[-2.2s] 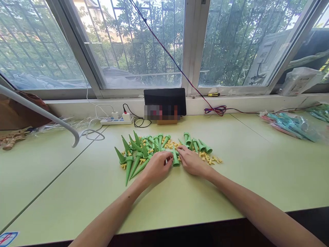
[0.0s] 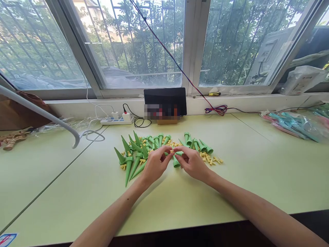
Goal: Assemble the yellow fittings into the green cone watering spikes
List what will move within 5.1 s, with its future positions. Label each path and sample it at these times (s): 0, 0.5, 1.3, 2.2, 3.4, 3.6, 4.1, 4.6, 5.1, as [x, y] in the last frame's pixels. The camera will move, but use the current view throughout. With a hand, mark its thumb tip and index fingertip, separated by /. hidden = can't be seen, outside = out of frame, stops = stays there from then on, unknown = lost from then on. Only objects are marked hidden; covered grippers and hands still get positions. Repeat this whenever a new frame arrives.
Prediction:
left hand: [174, 153]/[173, 152] [172, 154]/[176, 152] [177, 162]/[178, 162] [178, 164]/[177, 163] [175, 157]/[176, 152] stops
right hand: [176, 156]/[172, 153] [176, 157]/[172, 154] [182, 148]/[179, 147] [180, 150]/[177, 151] [182, 150]/[176, 150] [182, 150]/[176, 151] stops

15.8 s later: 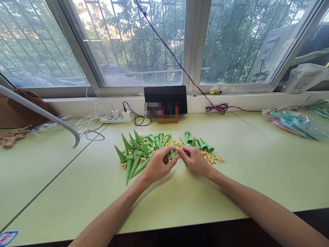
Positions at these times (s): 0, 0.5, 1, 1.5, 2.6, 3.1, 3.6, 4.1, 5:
right hand: [177, 150]/[186, 160] [178, 148]/[182, 158] [177, 149]/[181, 156] [178, 150]/[180, 155] [178, 151]/[180, 155] [178, 150]/[181, 157] [177, 151]/[180, 159] [178, 150]/[182, 160] [177, 151]/[181, 161]

